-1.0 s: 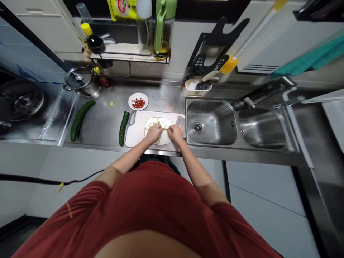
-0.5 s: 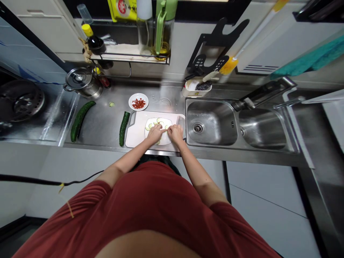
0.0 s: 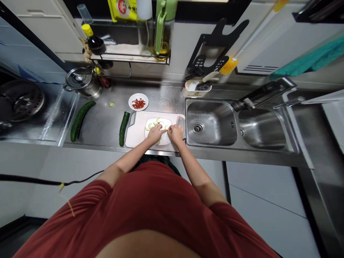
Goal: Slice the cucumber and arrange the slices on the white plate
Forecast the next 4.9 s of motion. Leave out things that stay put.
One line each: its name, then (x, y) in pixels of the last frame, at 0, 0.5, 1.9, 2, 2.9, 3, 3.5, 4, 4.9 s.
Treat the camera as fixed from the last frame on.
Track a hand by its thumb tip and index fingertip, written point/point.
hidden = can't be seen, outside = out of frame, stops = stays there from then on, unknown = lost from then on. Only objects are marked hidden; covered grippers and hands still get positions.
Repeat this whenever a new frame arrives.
left hand: (162, 132)/(166, 131) (162, 132)/(166, 130) (157, 127)/(160, 124) (156, 126)/(158, 122) (137, 108)/(138, 105) (137, 107)/(138, 105) (137, 105)/(139, 104) (138, 105)/(138, 104) (142, 99)/(141, 99)
right hand: (169, 130)/(169, 130) (170, 129)/(171, 130) (176, 127)/(174, 127) (175, 128)/(173, 128) (173, 134)/(172, 135) stops

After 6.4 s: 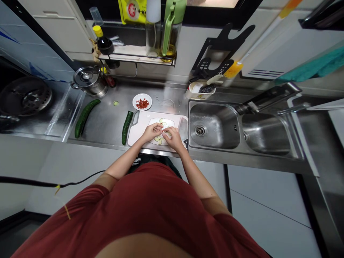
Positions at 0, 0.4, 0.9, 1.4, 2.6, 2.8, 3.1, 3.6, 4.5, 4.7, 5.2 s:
left hand: (163, 133)/(163, 128) (162, 135)/(163, 129) (158, 134)/(160, 129) (157, 138)/(158, 135) stops
right hand: (164, 134)/(163, 132) (164, 134)/(163, 135) (163, 135)/(162, 135) (161, 139)/(162, 140) stops

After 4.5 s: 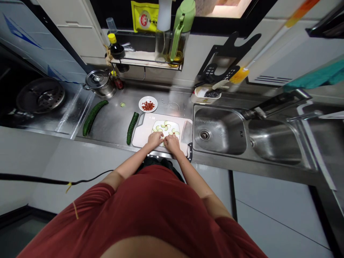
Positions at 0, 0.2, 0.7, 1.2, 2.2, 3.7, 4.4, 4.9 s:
small red chili piece: hidden hidden hidden hidden hidden (152, 105) (162, 120) (161, 123)
left hand: (163, 139)/(163, 137) (163, 139)/(163, 137) (163, 138)/(163, 137) (149, 118)/(149, 117) (144, 107)/(145, 107) (152, 104)/(151, 102) (161, 121)/(163, 115) (160, 120)/(163, 115)
right hand: (165, 140)/(165, 141) (165, 140)/(165, 141) (167, 139)/(167, 140) (172, 139)/(171, 141) (174, 139)/(173, 140) (171, 133)/(169, 134) (164, 122)/(162, 122) (163, 123)/(162, 124)

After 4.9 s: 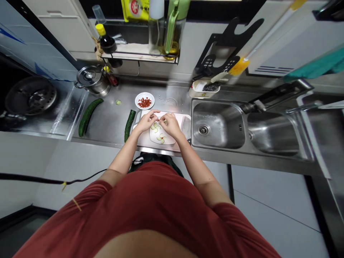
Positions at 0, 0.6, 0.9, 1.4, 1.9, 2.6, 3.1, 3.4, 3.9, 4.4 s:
left hand: (157, 118)/(160, 112) (152, 124)/(153, 122) (153, 125)/(153, 124) (154, 126)/(153, 124) (154, 126)/(153, 124) (154, 126)/(153, 124) (154, 127)/(153, 124) (155, 127)/(153, 124) (155, 127)/(153, 124) (150, 125)/(151, 123)
right hand: (161, 120)/(160, 122) (159, 125)/(158, 127) (158, 126)/(157, 128) (156, 126)/(157, 128) (157, 126)/(157, 128) (159, 126)/(159, 127) (158, 126)/(159, 127) (158, 126)/(158, 127) (158, 126)/(158, 127) (163, 124)/(163, 124)

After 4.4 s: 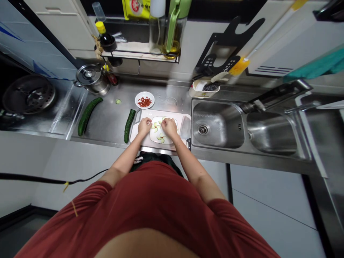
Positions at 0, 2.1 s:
white plate with cucumber slices: (163, 130) (166, 122)
right hand: (163, 123)/(163, 124) (180, 131)/(182, 126)

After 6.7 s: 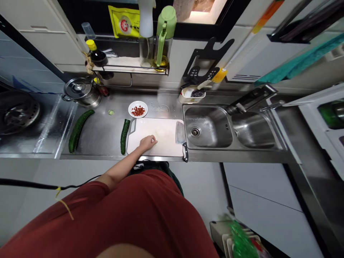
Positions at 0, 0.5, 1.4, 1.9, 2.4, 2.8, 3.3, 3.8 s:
empty white plate: hidden hidden (227, 153) (186, 125) (166, 114) (163, 112) stops
left hand: (157, 141)/(155, 141) (157, 141)/(155, 141) (156, 141)/(155, 141) (165, 127)/(165, 129) (157, 119)/(156, 119) (156, 116)/(154, 116) (157, 119)/(155, 115) (156, 119)/(156, 115)

